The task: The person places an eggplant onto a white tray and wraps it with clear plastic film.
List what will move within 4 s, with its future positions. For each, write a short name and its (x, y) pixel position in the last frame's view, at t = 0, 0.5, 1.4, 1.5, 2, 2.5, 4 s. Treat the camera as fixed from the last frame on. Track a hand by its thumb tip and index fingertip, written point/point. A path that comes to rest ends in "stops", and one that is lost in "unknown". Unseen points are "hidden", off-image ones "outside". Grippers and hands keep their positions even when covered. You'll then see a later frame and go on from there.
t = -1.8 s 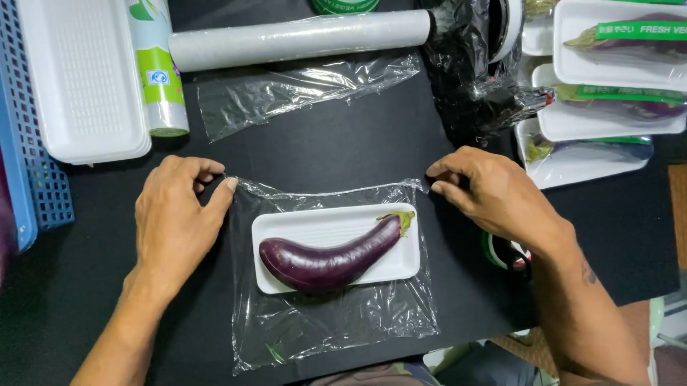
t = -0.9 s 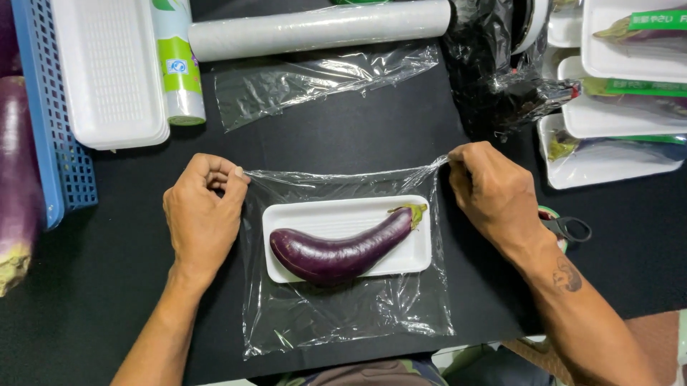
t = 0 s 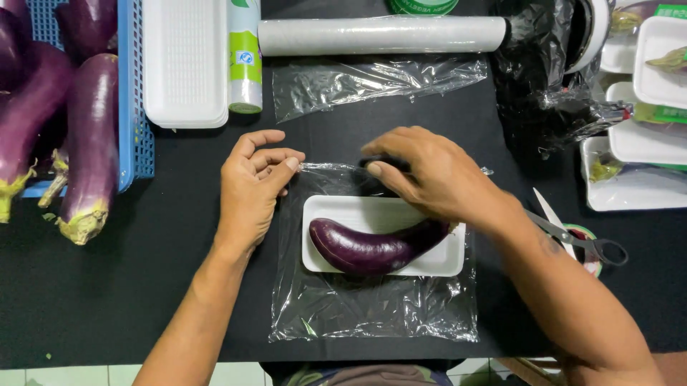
clear plastic film sheet: (379, 255) (374, 256) (372, 256) (373, 255) (373, 252) (377, 248) (387, 244)
left hand: (297, 159)/(283, 139) (294, 181)/(281, 148) (284, 164)/(271, 145) (280, 164)/(268, 146) (276, 165)/(268, 149) (276, 165)/(269, 149) (443, 148)/(439, 151)
right hand: (371, 168)/(365, 154) (303, 162)/(317, 174) (290, 159)/(301, 164) (298, 151)/(300, 158) (341, 156)/(351, 172) (383, 160)/(393, 173) (468, 177)/(465, 159)

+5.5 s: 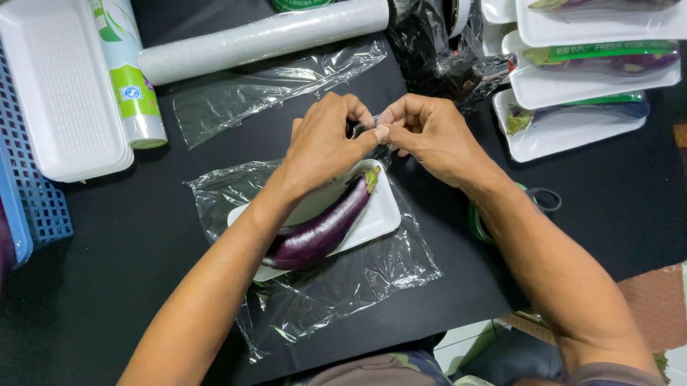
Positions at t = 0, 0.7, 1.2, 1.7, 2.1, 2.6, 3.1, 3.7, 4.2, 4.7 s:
left hand: (382, 134)/(370, 128) (354, 107)/(355, 110) (354, 140)/(354, 138) (358, 124)/(359, 121) (372, 107)/(373, 109) (368, 97)/(365, 112) (369, 98)/(362, 106) (216, 176)/(212, 155) (203, 177)/(200, 178) (194, 183)/(193, 181)
right hand: (381, 134)/(380, 126) (387, 136)/(384, 129) (372, 105)/(371, 112) (376, 93)/(373, 105) (382, 122)/(381, 125) (437, 237)/(439, 223) (430, 283)/(445, 303) (388, 119)/(381, 95) (381, 96)/(386, 106) (393, 96)/(392, 109)

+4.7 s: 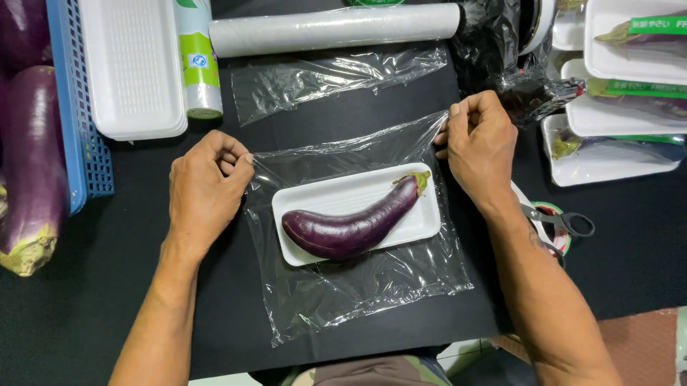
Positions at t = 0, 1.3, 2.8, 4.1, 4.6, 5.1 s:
clear plastic film sheet: (359, 226) (343, 226) (342, 227) (345, 225) stops
left hand: (247, 162)/(245, 160) (222, 152)/(198, 123) (240, 180)/(242, 176) (240, 168)/(238, 164) (233, 160)/(236, 160) (231, 158)/(234, 161)
right hand: (457, 105)/(453, 117) (232, 169)/(238, 169) (218, 161)/(238, 165) (245, 138)/(259, 145) (265, 150)/(277, 158) (277, 143)/(287, 152)

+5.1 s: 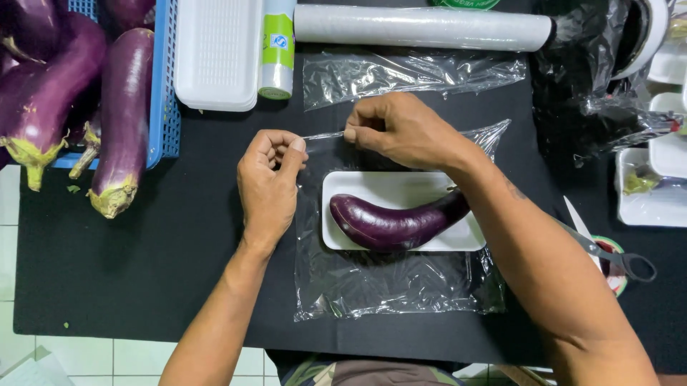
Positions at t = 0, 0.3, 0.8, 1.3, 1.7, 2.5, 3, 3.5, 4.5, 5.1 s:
left hand: (298, 141)/(300, 144) (297, 140)/(300, 143) (294, 142)/(297, 145) (294, 140)/(297, 143) (295, 140)/(299, 144) (296, 130)/(298, 134) (299, 128)/(301, 134) (299, 129)/(299, 136) (294, 135)/(300, 133) (361, 247)/(366, 241)
right hand: (346, 133)/(353, 143) (362, 147)/(365, 147) (386, 121)/(392, 148) (380, 157)/(387, 166) (390, 134)/(399, 148) (351, 108)/(353, 139) (329, 120)/(337, 130) (426, 146)/(426, 141) (495, 151)/(489, 140) (495, 215)/(500, 211)

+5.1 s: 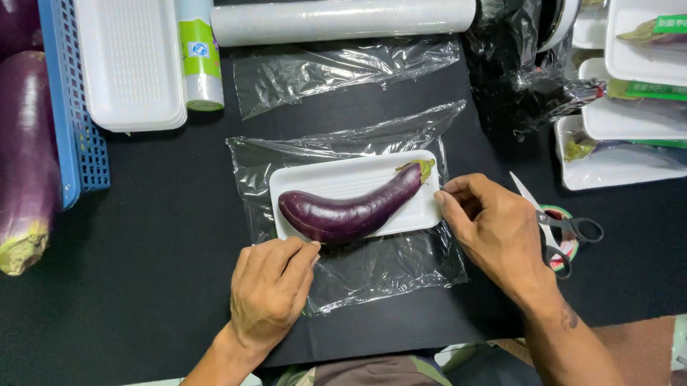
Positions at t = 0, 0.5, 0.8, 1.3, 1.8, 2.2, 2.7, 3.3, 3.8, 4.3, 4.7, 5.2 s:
curved purple eggplant: (353, 217) (356, 217) (356, 213) (348, 202) (342, 188) (342, 200) (350, 257) (159, 292) (167, 284) stops
white foam tray: (355, 198) (355, 198) (356, 199) (350, 193) (347, 187) (352, 191) stops
clear plastic film sheet: (353, 214) (353, 214) (353, 214) (353, 214) (353, 214) (353, 214) (353, 214) (353, 214) (353, 214) (344, 216) (345, 216) (353, 230)
left hand: (311, 251)/(314, 245) (331, 271)/(349, 259) (351, 296)/(375, 271) (350, 297)/(375, 273) (348, 298)/(374, 275) (352, 305)/(361, 256) (350, 306)/(360, 267) (354, 301)/(375, 262) (405, 347)/(423, 284) (268, 327)/(236, 295) (264, 325)/(238, 290) (274, 329)/(245, 295)
right hand: (442, 198)/(447, 193) (371, 238)/(369, 191) (375, 217)/(365, 191) (359, 206)/(356, 178) (364, 187)/(352, 165) (346, 220)/(346, 174) (353, 278)/(352, 232) (196, 296)/(172, 268) (402, 242)/(394, 229) (453, 282)/(454, 285) (455, 288)/(455, 300) (461, 299)/(460, 309)

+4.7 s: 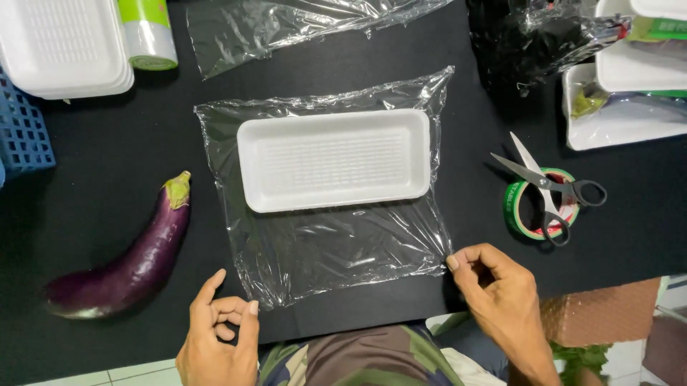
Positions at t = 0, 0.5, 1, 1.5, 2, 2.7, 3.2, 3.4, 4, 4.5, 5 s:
white foam tray: (334, 161) (334, 161) (334, 161) (353, 171) (355, 164) (352, 167) (346, 165) (345, 161) (346, 151) (352, 158) (355, 158)
clear plastic film sheet: (334, 189) (344, 203) (351, 209) stops
left hand: (252, 306)/(223, 271) (264, 309)/(231, 276) (326, 315)/(336, 292) (392, 328)/(413, 284) (392, 332)/(413, 284) (411, 260)/(428, 243) (409, 268)/(427, 242) (410, 266)/(427, 244) (405, 261)/(427, 242) stops
right hand: (453, 260)/(453, 272) (459, 271)/(457, 281) (467, 255)/(471, 237) (403, 204)/(387, 200) (400, 198)/(389, 195) (375, 113)/(381, 102) (374, 112)/(387, 113) (338, 125)/(342, 110) (338, 95)/(336, 99) (359, 109)/(360, 116) (369, 119)/(373, 115)

